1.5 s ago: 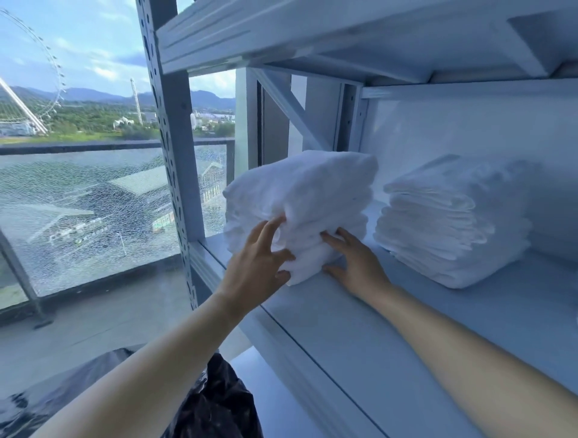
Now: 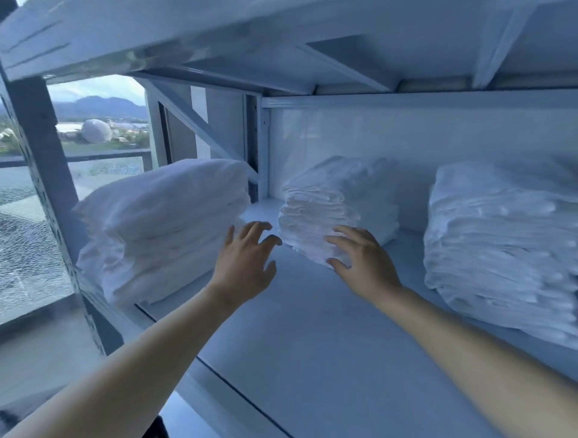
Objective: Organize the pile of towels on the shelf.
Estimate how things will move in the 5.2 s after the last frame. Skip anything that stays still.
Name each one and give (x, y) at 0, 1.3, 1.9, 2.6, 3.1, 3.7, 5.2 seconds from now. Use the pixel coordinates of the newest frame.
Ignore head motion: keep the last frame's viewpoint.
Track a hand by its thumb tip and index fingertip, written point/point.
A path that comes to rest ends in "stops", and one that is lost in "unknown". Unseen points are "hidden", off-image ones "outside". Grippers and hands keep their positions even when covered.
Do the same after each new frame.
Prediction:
stack of folded white towels: (336, 206) (333, 214) (315, 239) (292, 255) (266, 263) (265, 259) (261, 253)
left hand: (275, 260)/(279, 240) (302, 263)/(324, 243) (277, 307)/(288, 278) (238, 334)/(244, 304) (225, 345)/(221, 275) (242, 335)/(254, 297) (123, 305)/(127, 253)
right hand: (329, 259)/(325, 238) (368, 271)/(371, 225) (347, 294)/(355, 238) (331, 312)/(339, 249) (312, 329)/(322, 253) (297, 317)/(293, 261) (164, 284)/(179, 221)

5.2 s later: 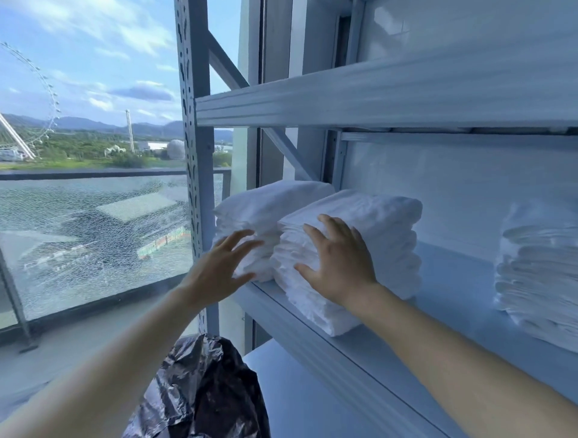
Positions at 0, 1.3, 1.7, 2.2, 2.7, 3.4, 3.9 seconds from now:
stack of folded white towels: (348, 255) (330, 250) stops
tall stack of folded white towels: (542, 271) (542, 271) (542, 271) (542, 271) (542, 271) (570, 276) outside
left hand: (257, 274)/(263, 240) (280, 262)/(282, 226) (349, 262)/(371, 231) (544, 317)/(561, 291) outside outside (574, 323)/(574, 322)
right hand: (294, 261)/(304, 221) (333, 275)/(329, 251) (413, 293)/(409, 258) outside outside outside outside

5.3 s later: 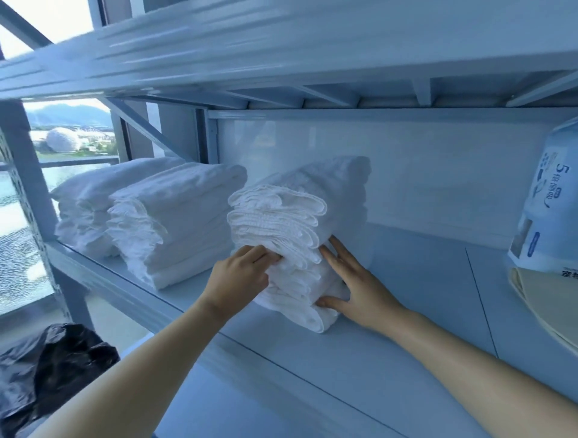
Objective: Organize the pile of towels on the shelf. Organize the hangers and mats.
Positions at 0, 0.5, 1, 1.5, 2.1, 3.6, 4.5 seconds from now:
tall stack of folded white towels: (298, 239) (241, 253) (227, 248) (226, 245) (213, 242) hidden hidden
left hand: (256, 286)/(274, 268) (205, 303)/(221, 283) (196, 299)/(210, 273) (212, 292)/(222, 260) (264, 306)/(273, 280) unknown
right hand: (315, 301)/(321, 246) (266, 321)/(267, 258) (256, 306)/(255, 248) (266, 299)/(267, 245) (314, 322)/(309, 299) unknown

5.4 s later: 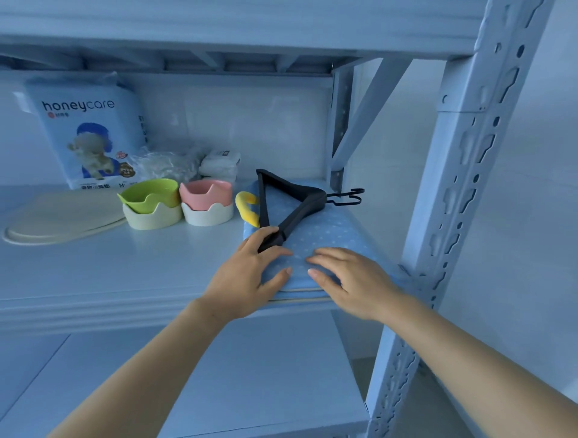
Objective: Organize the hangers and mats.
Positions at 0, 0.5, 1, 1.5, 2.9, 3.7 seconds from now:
folded blue dotted mats: (318, 246) (313, 234) (300, 219) (288, 216) (284, 213) (282, 212)
bunch of black hangers: (289, 204) (289, 199) (282, 188) (274, 186) (270, 184) (270, 184)
left hand: (289, 269)/(293, 253) (289, 256)/(295, 247) (278, 236)/(282, 230) (268, 234)/(275, 218) (252, 246)/(260, 229) (248, 240)/(253, 237)
right hand: (311, 269)/(305, 257) (312, 255)/(307, 251) (297, 235)/(295, 233) (291, 227)/(289, 221) (288, 241)/(285, 222) (287, 239)/(286, 224)

